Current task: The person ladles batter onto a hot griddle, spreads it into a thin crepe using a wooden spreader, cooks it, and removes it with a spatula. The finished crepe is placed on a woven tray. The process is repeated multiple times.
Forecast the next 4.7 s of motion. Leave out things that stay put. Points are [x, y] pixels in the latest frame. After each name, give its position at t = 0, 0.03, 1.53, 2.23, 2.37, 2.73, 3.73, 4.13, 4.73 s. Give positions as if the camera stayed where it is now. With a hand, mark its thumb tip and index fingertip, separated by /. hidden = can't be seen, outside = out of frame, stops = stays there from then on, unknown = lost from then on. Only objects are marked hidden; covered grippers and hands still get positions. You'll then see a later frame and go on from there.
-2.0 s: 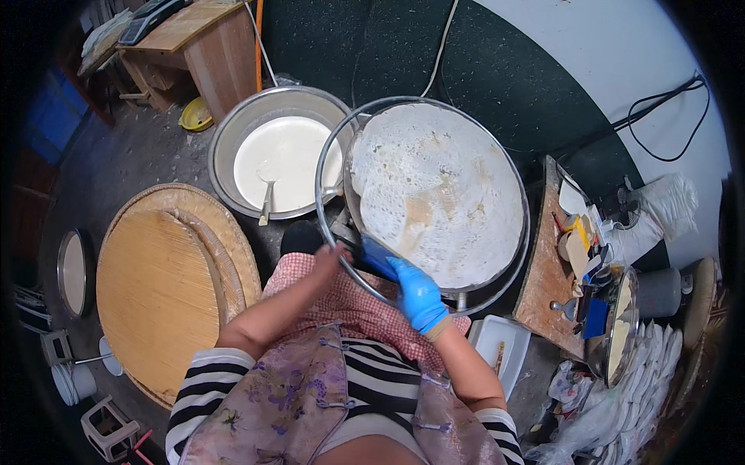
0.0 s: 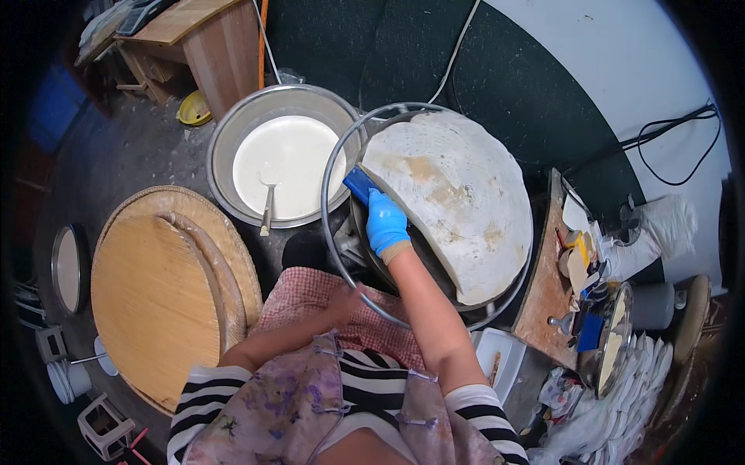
large cooked crepe: [452, 200] [454, 199] [488, 198] [490, 198] [471, 192] [462, 188] [334, 241] [170, 280] [156, 298]
blue scraper with metal edge: [361, 186] [361, 185] [434, 162] [433, 224] [415, 238] [399, 249] [495, 279] [480, 249] [461, 242]
left hand: [360, 283]/[363, 295] [364, 287]/[366, 299] [371, 319]/[368, 333] [351, 312]/[355, 305] [348, 283]/[352, 275] [356, 231]/[356, 196] [253, 110]/[262, 102] [121, 344]/[117, 330] [157, 373]/[156, 374]
right hand: [375, 203]/[374, 198] [376, 203]/[375, 198] [448, 174]/[448, 171] [448, 243]/[450, 231] [433, 255]/[437, 238] [423, 269]/[426, 245] [487, 315]/[496, 303] [469, 293]/[483, 278] [443, 289]/[453, 270]

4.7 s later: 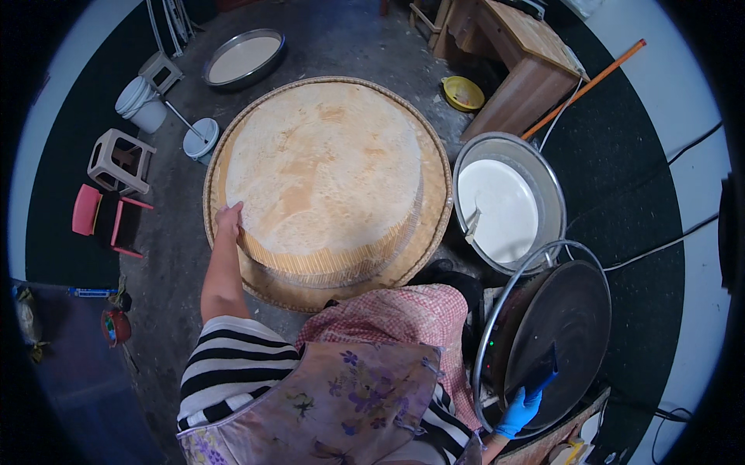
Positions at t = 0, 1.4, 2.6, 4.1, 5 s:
large cooked crepe: [324, 166] [357, 169] stops
blue scraper with metal edge: [540, 373] [574, 291] outside stops
metal ladle with pale handle: [474, 221] [474, 221] [467, 224] [488, 216] [506, 236]
T-shaped wooden spreader with metal handle: outside outside outside [453, 460] outside
left hand: [241, 202]/[237, 200] [433, 244]/[442, 226] [443, 207]/[434, 212] [460, 229]/[456, 224] [480, 238]/[476, 241]
right hand: [523, 389]/[536, 383] [562, 311]/[564, 302] [407, 458]/[399, 464] [427, 443]/[421, 440] outside

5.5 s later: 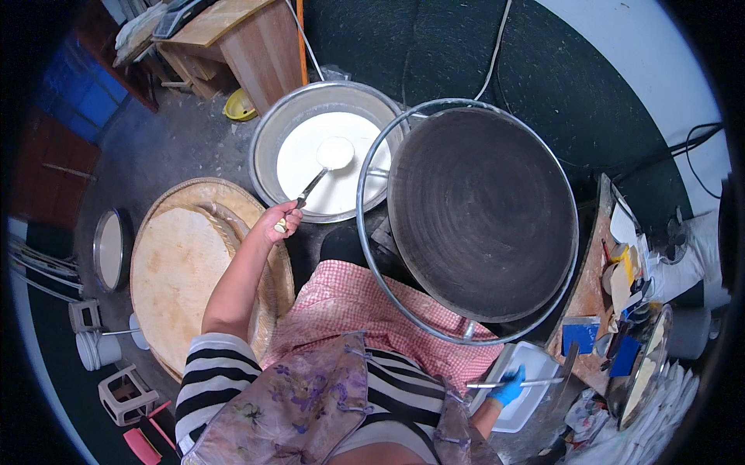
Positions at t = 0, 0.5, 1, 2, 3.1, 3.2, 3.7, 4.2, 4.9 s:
metal ladle with pale handle: [314, 183] [305, 150] [415, 162] [395, 157] [311, 206] stops
T-shaped wooden spreader with metal handle: [549, 381] [551, 339] [569, 326] [459, 155] [436, 194] [440, 211] [438, 229] [438, 227] [462, 231]
left hand: [294, 201]/[300, 205] [273, 177]/[285, 181] [386, 219]/[387, 204] [345, 197]/[361, 202] [376, 265]/[370, 258] [388, 273]/[384, 271] [377, 250]/[376, 250] [364, 219]/[359, 215] [371, 236]/[371, 241]
right hand: [520, 370]/[516, 369] [518, 331]/[521, 321] [534, 325]/[535, 316] [459, 178]/[465, 158] [442, 240]/[448, 208] [445, 260]/[451, 225] [448, 282]/[451, 248] [449, 279]/[452, 244] [469, 281]/[471, 247]

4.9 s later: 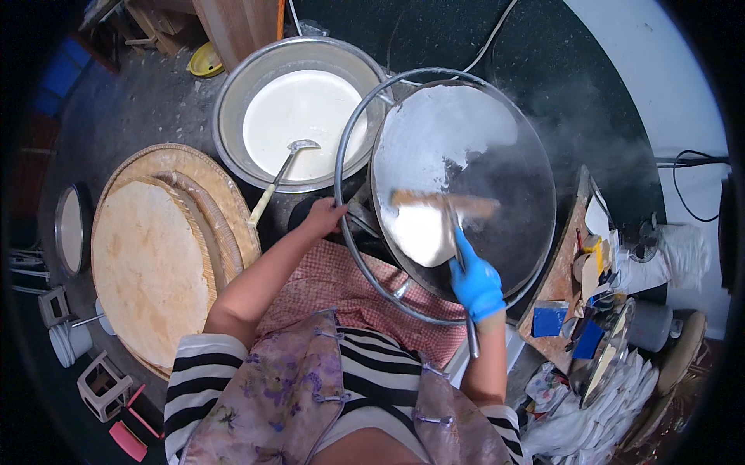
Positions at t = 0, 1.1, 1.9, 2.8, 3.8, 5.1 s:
T-shaped wooden spreader with metal handle: [449, 213] [423, 190] [442, 199] [439, 196] [429, 164] [470, 201]
left hand: [346, 208]/[346, 213] [343, 200]/[342, 203] [341, 183]/[337, 192] [341, 197]/[339, 199] [342, 180]/[338, 178] [345, 217]/[346, 225]
right hand: [453, 265]/[458, 230] [434, 246]/[437, 211] [448, 255]/[454, 221] [446, 249]/[452, 215] [445, 217]/[445, 181] [501, 246]/[496, 223]

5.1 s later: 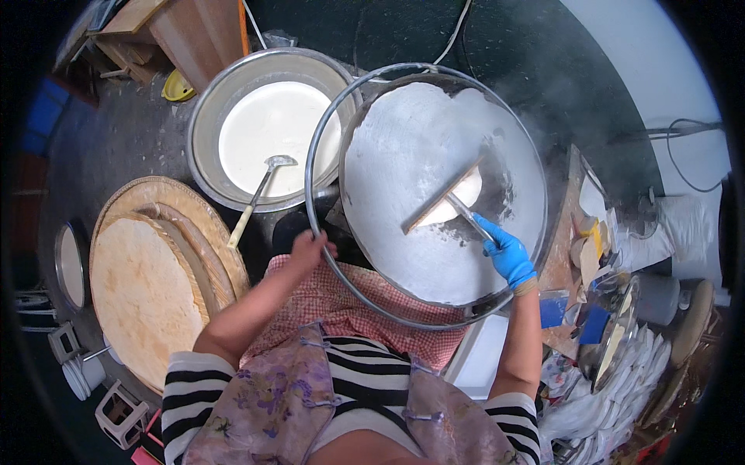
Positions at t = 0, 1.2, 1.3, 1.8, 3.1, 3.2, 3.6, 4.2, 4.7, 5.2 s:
blue scraper with metal edge: [553, 308] [553, 308] [553, 308] [553, 308] [553, 308] [553, 308] [553, 308] [540, 297] [483, 308] [511, 304]
T-shaped wooden spreader with metal handle: [451, 200] [432, 178] [442, 188] [446, 219] [391, 161] [419, 193] [407, 229] [371, 201] [388, 247] [435, 211]
left hand: [324, 230]/[327, 238] [342, 272]/[344, 277] [340, 269]/[343, 275] [348, 277]/[351, 281] [317, 217]/[314, 213] [333, 237]/[330, 227] [407, 284]/[408, 277] [368, 271]/[373, 258] [360, 265]/[370, 295] [398, 249]/[399, 261]
right hand: [489, 243]/[481, 220] [469, 222]/[462, 199] [474, 231]/[469, 209] [458, 276]/[460, 250] [421, 210]/[420, 190] [436, 248]/[438, 228] [448, 313]/[459, 294] [542, 302]/[546, 304] [496, 310]/[489, 298] [519, 320]/[520, 290]

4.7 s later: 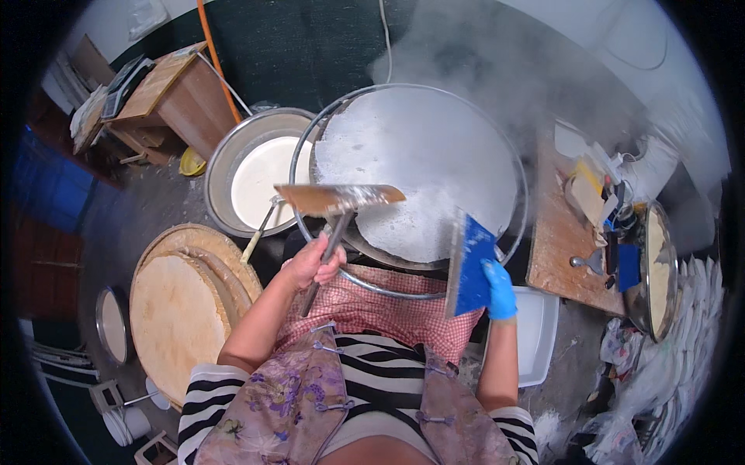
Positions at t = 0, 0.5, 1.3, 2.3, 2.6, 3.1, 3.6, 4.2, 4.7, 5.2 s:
blue scraper with metal edge: [471, 265] [456, 221] [422, 185] [461, 186] [463, 196] [420, 169] [417, 208] [448, 212] [478, 280] [390, 283]
T-shaped wooden spreader with metal handle: [343, 213] [378, 179] [355, 133] [307, 177] [312, 178] [305, 180] [307, 186] [426, 195] [427, 202] [351, 274]
left hand: [322, 229]/[341, 260] [356, 216]/[365, 230] [339, 172]/[356, 183] [296, 222]/[314, 225] [302, 222]/[319, 225] [297, 223]/[315, 227] [298, 231]/[315, 235] [400, 240]/[411, 259] [395, 244]/[403, 265] [320, 310]/[328, 329]
right hand: [488, 264]/[479, 257] [470, 233]/[468, 210] [441, 201]/[436, 192] [471, 203]/[457, 189] [468, 210]/[462, 196] [441, 180]/[433, 173] [446, 219]/[429, 209] [441, 246]/[452, 219] [470, 309]/[488, 286] [404, 304]/[409, 282]

